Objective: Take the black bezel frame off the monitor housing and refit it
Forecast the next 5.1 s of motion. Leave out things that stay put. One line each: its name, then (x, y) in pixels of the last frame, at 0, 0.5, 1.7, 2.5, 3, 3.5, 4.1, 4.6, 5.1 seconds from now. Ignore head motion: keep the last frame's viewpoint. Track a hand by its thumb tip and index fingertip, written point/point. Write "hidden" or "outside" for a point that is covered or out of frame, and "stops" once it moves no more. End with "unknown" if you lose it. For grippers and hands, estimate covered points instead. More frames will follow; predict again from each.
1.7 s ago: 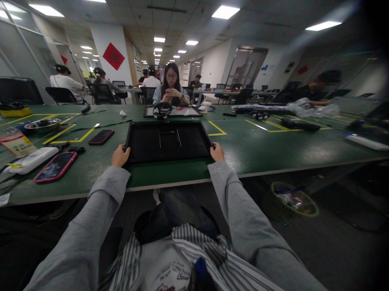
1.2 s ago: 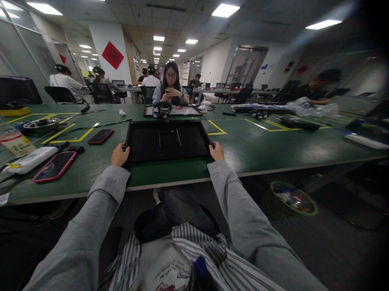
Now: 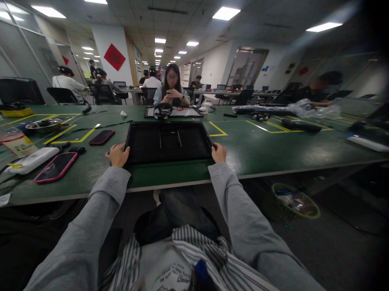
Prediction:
black bezel frame: (169, 141) (169, 142) (215, 133) (219, 131) (186, 142) (178, 144) (168, 143) (167, 134) (168, 134)
black monitor housing: (170, 142) (170, 142) (215, 133) (219, 131) (186, 142) (180, 144) (169, 143) stops
left hand: (128, 147)/(127, 144) (128, 146)/(126, 145) (138, 141)/(142, 146) (140, 142)/(145, 146) (141, 142)/(139, 139) (144, 148)/(138, 141) (129, 147)/(126, 142) (124, 143)/(122, 134) (123, 142)/(122, 134)
right hand: (213, 148)/(212, 144) (212, 147)/(213, 143) (188, 147)/(187, 138) (195, 145)/(193, 136) (141, 155)/(139, 149) (200, 142)/(201, 135) (211, 147)/(211, 140) (216, 142)/(216, 132) (216, 141)/(215, 132)

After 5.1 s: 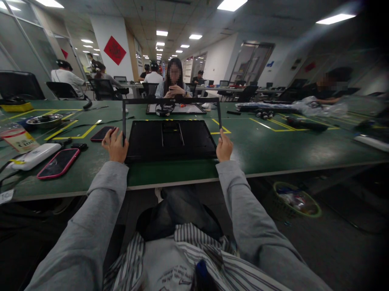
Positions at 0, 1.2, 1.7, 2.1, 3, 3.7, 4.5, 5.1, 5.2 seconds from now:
black bezel frame: (171, 131) (179, 139) (217, 138) (233, 131) (221, 135) (179, 143) (174, 135) (173, 140) (173, 140)
black monitor housing: (173, 139) (180, 139) (216, 138) (232, 131) (220, 135) (177, 143) (173, 140) stops
left hand: (126, 139)/(125, 131) (145, 141)/(144, 139) (150, 136)/(152, 141) (139, 137)/(142, 141) (145, 138)/(146, 141) (142, 146)/(135, 137) (133, 141)/(135, 135) (133, 145)/(132, 140) (132, 144)/(132, 140)
right hand: (221, 139)/(220, 129) (206, 140)/(201, 135) (172, 152)/(173, 138) (209, 144)/(209, 137) (182, 146)/(182, 139) (192, 143)/(192, 137) (221, 140)/(220, 135) (216, 145)/(217, 140) (216, 145)/(217, 140)

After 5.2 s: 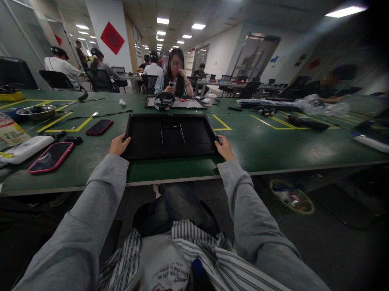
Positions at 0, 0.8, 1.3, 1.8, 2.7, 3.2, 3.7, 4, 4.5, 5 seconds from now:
black bezel frame: (172, 136) (172, 134) (178, 135) (181, 135) (224, 122) (230, 120) (229, 119) (227, 122) (189, 144) (181, 137)
black monitor housing: (172, 137) (172, 137) (178, 136) (181, 136) (224, 122) (230, 120) (229, 119) (227, 122) (189, 144) (181, 138)
left hand: (130, 138)/(129, 134) (132, 137)/(130, 134) (137, 134)/(138, 138) (125, 128)/(137, 137) (131, 131)/(140, 141) (135, 131)/(141, 141) (138, 135)/(142, 142) (139, 137)/(142, 143) (139, 135)/(138, 136) (139, 139)/(136, 132)
right hand: (216, 142)/(217, 136) (216, 140)/(216, 134) (229, 141)/(232, 135) (132, 151)/(133, 141) (211, 140)/(214, 131) (216, 140)/(215, 138) (229, 135)/(236, 131) (215, 138)/(218, 133) (134, 157)/(138, 154) (129, 152)/(133, 151)

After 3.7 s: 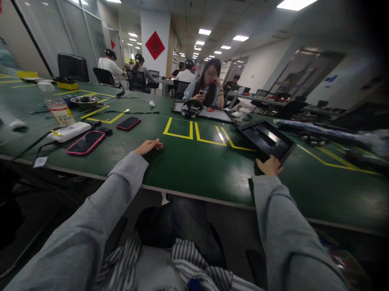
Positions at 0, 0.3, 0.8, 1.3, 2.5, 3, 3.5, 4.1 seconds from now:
black bezel frame: (266, 141) (263, 145) (214, 160) (205, 150) (217, 123) (194, 117) (207, 122) (226, 136)
black monitor housing: (266, 141) (263, 145) (214, 161) (206, 152) (204, 148) stops
left hand: (162, 139)/(163, 146) (162, 140)/(163, 146) (163, 139)/(161, 139) (162, 142)/(160, 135) (158, 134)/(150, 118) (139, 128)/(132, 117) (151, 132)/(144, 120) (172, 140)/(170, 130)
right hand: (260, 160)/(272, 156) (243, 158)/(247, 155) (154, 160)/(158, 157) (151, 154)/(154, 153) (273, 158)/(289, 147) (246, 152)/(258, 142) (257, 156)/(268, 146) (281, 165)/(282, 161)

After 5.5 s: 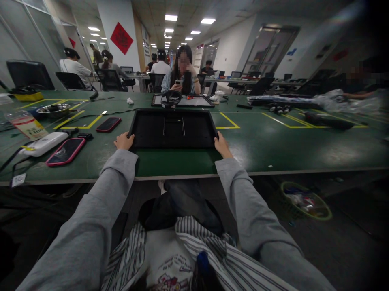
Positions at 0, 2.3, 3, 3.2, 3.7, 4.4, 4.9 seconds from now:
black bezel frame: (174, 129) (239, 132) (278, 134) (281, 132) (283, 135) (289, 136) (252, 135)
black monitor housing: (174, 130) (239, 132) (277, 134) (277, 134) (277, 134) (276, 134) (237, 134)
left hand: (134, 135)/(131, 133) (193, 134)/(194, 140) (144, 127)/(148, 138) (145, 127)/(149, 138) (145, 129)/(148, 138) stops
right hand: (215, 139)/(218, 132) (199, 135)/(206, 131) (241, 137)/(243, 137) (245, 137)/(248, 137) (238, 140)/(239, 136) (231, 142)/(231, 136) (192, 141)/(192, 135)

